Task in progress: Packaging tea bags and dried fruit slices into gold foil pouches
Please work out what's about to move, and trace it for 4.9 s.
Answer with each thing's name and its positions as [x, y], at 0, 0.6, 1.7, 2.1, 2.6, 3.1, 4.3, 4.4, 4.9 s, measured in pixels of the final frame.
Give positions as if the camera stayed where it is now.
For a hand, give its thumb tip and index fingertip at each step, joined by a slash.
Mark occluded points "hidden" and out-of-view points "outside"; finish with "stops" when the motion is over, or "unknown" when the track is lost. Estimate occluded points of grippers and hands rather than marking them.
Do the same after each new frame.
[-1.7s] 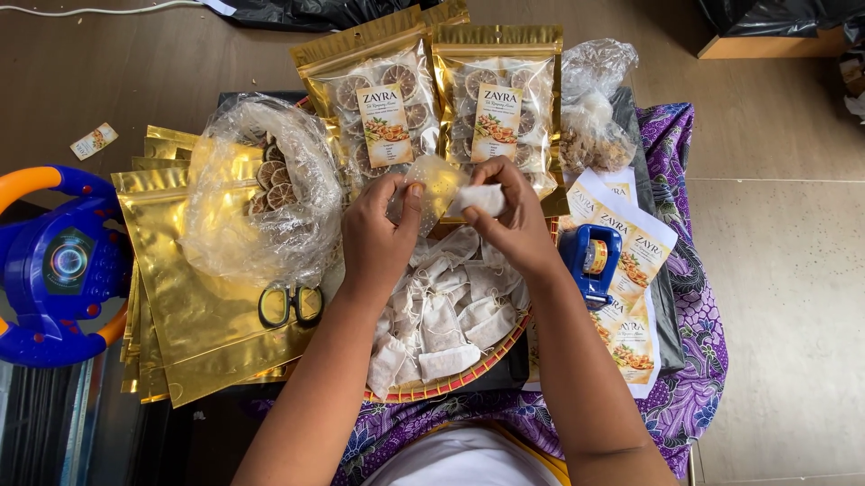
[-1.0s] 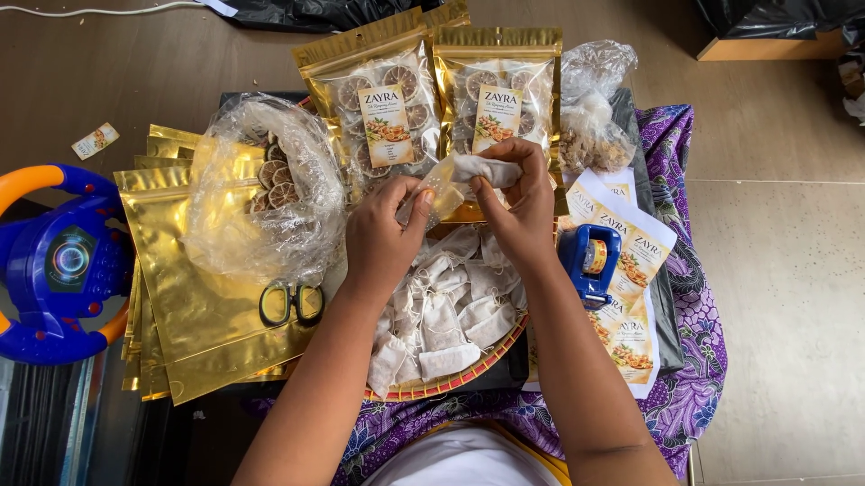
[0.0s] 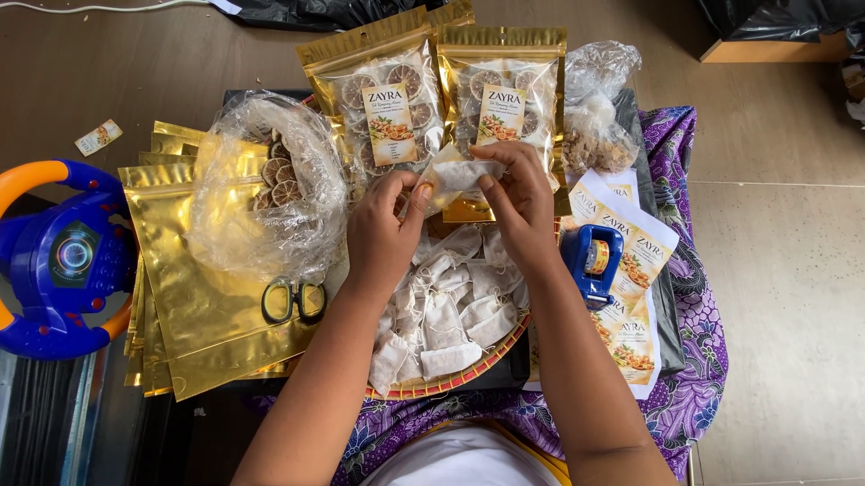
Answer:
white tea bag: [466, 174] [461, 181] [443, 208] [441, 205] [433, 207] [434, 216] [434, 213] [434, 214] [442, 214]
small clear plastic sachet: [449, 177] [453, 182] [447, 203] [444, 200] [440, 196] [437, 202] [433, 203] [434, 203] [442, 199]
left hand: [424, 186]/[420, 188] [433, 191]/[430, 184] [463, 214]/[455, 192] [455, 209]/[452, 183] [446, 203]/[443, 173] [427, 184]/[440, 184] [422, 182]/[437, 188] [421, 183]/[436, 190] [444, 194]/[439, 184]
right hand: [484, 170]/[481, 149] [470, 180]/[498, 130] [463, 194]/[464, 179] [465, 188]/[465, 169] [453, 196]/[451, 197] [442, 201]/[446, 193] [447, 196]/[451, 196] [446, 196]/[452, 196] [453, 190]/[460, 192]

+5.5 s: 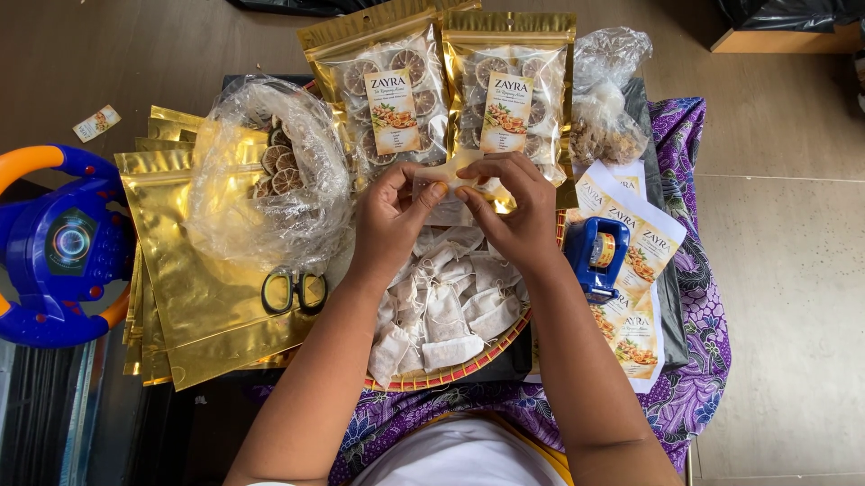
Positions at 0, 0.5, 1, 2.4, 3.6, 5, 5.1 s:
white tea bag: [447, 209] [450, 210] [448, 212] [444, 200] [445, 199] [442, 191] [447, 192]
left hand: [444, 183]/[440, 180] [438, 181]/[443, 176] [433, 177]/[441, 173] [406, 178]/[426, 139] [438, 183]/[451, 175] [452, 191]/[451, 178] [458, 197]/[454, 179]
right hand: [455, 183]/[463, 177] [467, 179]/[489, 142] [467, 181]/[471, 169] [471, 179]/[469, 179] [478, 176]/[467, 187] [463, 185]/[476, 164] [465, 182]/[477, 162]

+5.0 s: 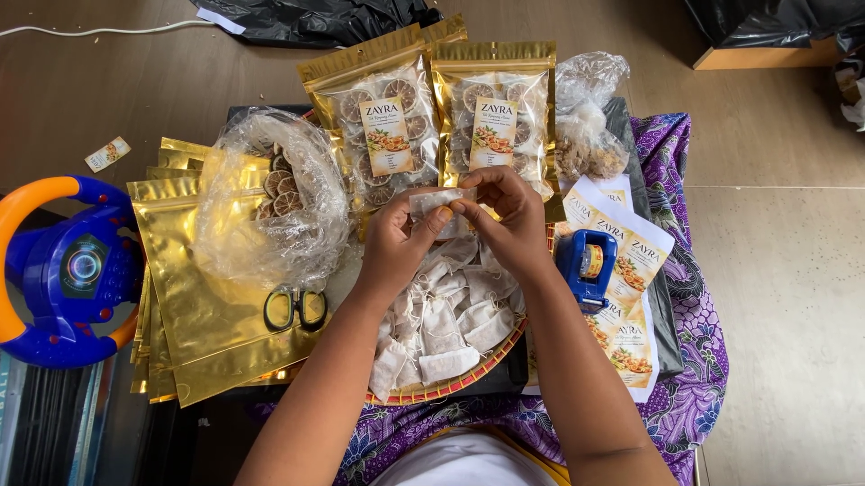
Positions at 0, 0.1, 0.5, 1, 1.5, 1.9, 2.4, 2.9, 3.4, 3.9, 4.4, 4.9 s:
white tea bag: [435, 211] [440, 211] [443, 210] [500, 266] [505, 266] [504, 272] [503, 271] [505, 271] [506, 270] [505, 269] [506, 268] [496, 251]
small clear plastic sachet: [435, 211] [440, 211] [446, 211] [506, 266] [511, 266] [510, 272] [508, 271] [511, 271] [512, 270] [509, 269] [510, 268] [498, 250]
blue tape dispenser: [589, 269] [589, 269] [589, 269] [591, 278] [588, 245] [584, 243] [584, 243] [582, 251] [583, 245] stops
left hand: [444, 209]/[443, 198] [450, 216]/[446, 199] [450, 213]/[447, 196] [510, 271]/[523, 256] [506, 270]/[517, 259] [509, 278]/[521, 267] [508, 277]/[519, 264] [509, 275]/[522, 263] [509, 278]/[522, 264] [507, 276]/[521, 261] [509, 275]/[521, 259] [500, 257]/[508, 241]
right hand: [455, 204]/[467, 184] [456, 201]/[468, 183] [462, 191]/[468, 171] [591, 291]/[608, 265] [575, 276]/[607, 243] [590, 253]/[590, 258] [597, 257]/[598, 261] [580, 275]/[593, 272] [571, 275]/[599, 283] [575, 284]/[571, 294] stops

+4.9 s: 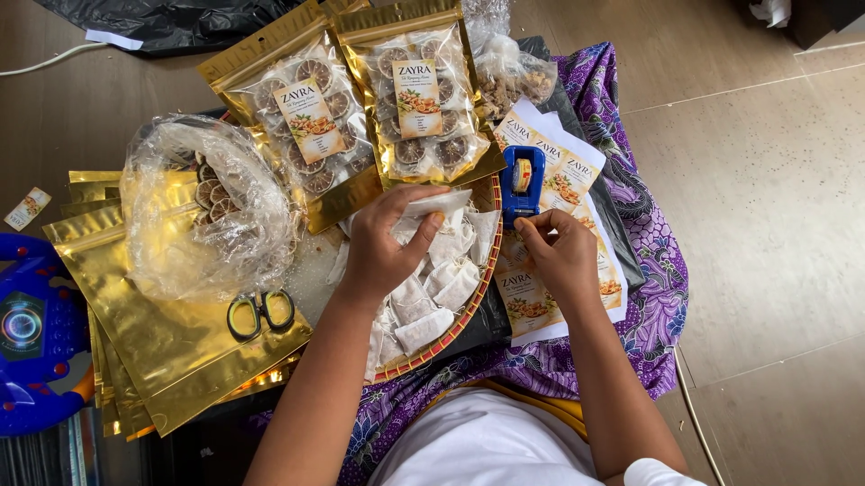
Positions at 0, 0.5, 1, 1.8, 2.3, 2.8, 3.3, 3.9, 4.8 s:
white tea bag: [435, 207] [423, 196] [379, 173] [397, 177] [408, 179] [405, 187] [407, 175] [400, 189] [383, 193]
small clear plastic sachet: [437, 205] [423, 195] [379, 173] [397, 177] [408, 179] [405, 187] [407, 175] [400, 189] [383, 193]
left hand: [440, 212]/[444, 194] [428, 202]/[426, 183] [378, 182]/[385, 164] [392, 187]/[404, 158] [400, 192]/[418, 160] [400, 191]/[415, 156] [391, 188]/[403, 157] [379, 179]/[382, 181] [372, 183]/[375, 185]
right hand: [519, 223]/[523, 230] [519, 225]/[520, 233] [427, 187]/[411, 192] [410, 186]/[411, 191] [413, 184]/[420, 193] [411, 180]/[429, 196] [401, 187]/[425, 180] [414, 186]/[422, 196] [385, 210]/[415, 213]

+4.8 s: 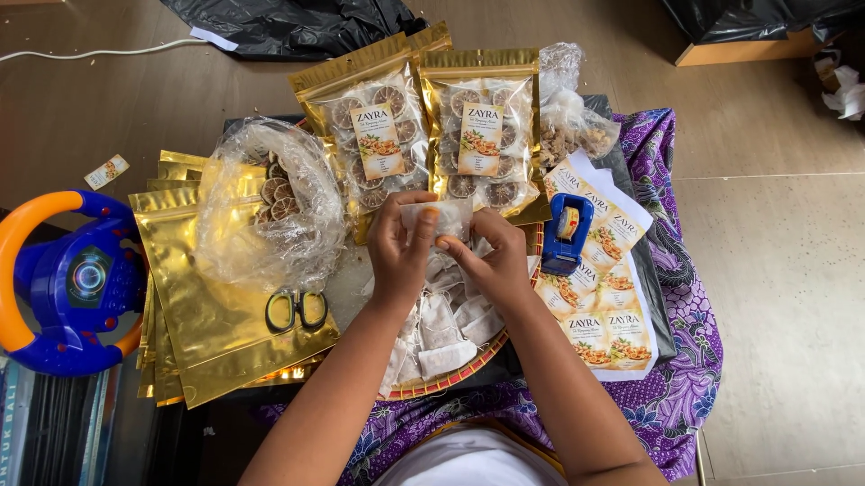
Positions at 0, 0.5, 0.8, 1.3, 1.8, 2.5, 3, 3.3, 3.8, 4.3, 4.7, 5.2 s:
white tea bag: [438, 220] [434, 216] [435, 219] [437, 223] [440, 224] [454, 197] [454, 208] [455, 210] [451, 212] [442, 218] [432, 217] [436, 211]
small clear plastic sachet: [438, 220] [434, 216] [435, 219] [437, 223] [440, 224] [454, 197] [454, 208] [455, 210] [451, 212] [442, 218] [432, 217] [436, 211]
left hand: [431, 211]/[432, 211] [428, 208]/[429, 214] [429, 208]/[435, 213] [413, 203]/[426, 210] [417, 204]/[424, 214] [443, 215]/[439, 196] [451, 225]/[440, 196] [441, 208]/[438, 211] [449, 212]/[448, 207] [444, 210]/[442, 215] [403, 197]/[421, 206] [404, 199]/[418, 203]
right hand: [436, 237]/[463, 244] [436, 243]/[467, 246] [431, 240]/[461, 247] [429, 247]/[460, 248] [431, 244]/[456, 252] [436, 240]/[462, 221] [467, 214]/[465, 203] [458, 218]/[467, 223] [453, 219]/[466, 231] [449, 223]/[466, 240] [445, 223]/[453, 229] [452, 217]/[457, 222]

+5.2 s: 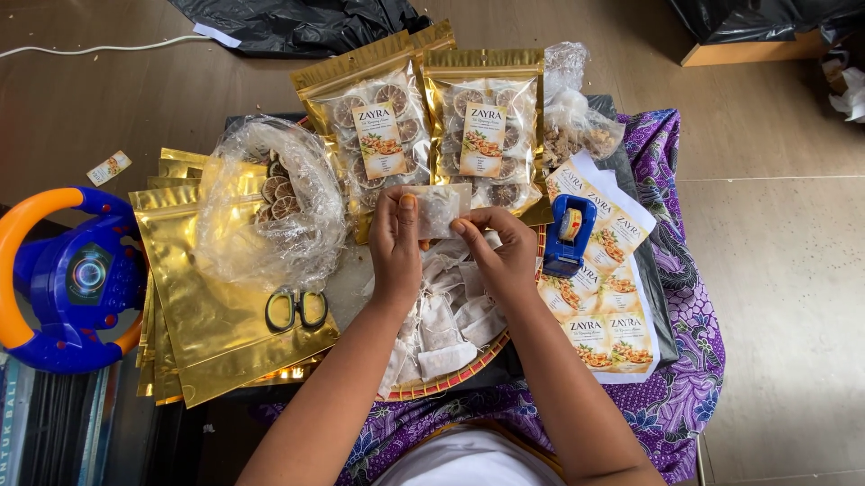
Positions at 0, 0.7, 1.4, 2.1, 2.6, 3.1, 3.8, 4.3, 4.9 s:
white tea bag: [438, 212] [451, 223] [447, 222] [444, 227] [438, 222] [443, 205] [389, 236] stops
small clear plastic sachet: [438, 212] [451, 223] [447, 222] [444, 227] [438, 222] [442, 205] [389, 235] stops
left hand: [405, 199]/[419, 203] [421, 202]/[426, 219] [452, 211]/[441, 207] [411, 200]/[432, 206] [404, 197]/[424, 198] [379, 191]/[393, 175] [334, 273]/[348, 254] [315, 290]/[343, 243] [317, 264]/[331, 239]
right hand: [454, 218]/[459, 223] [469, 214]/[470, 228] [463, 218]/[467, 233] [464, 220]/[460, 234] [455, 221]/[460, 229] [461, 211]/[462, 207] [390, 271]/[384, 262] [343, 311]/[361, 273] [343, 297]/[344, 274]

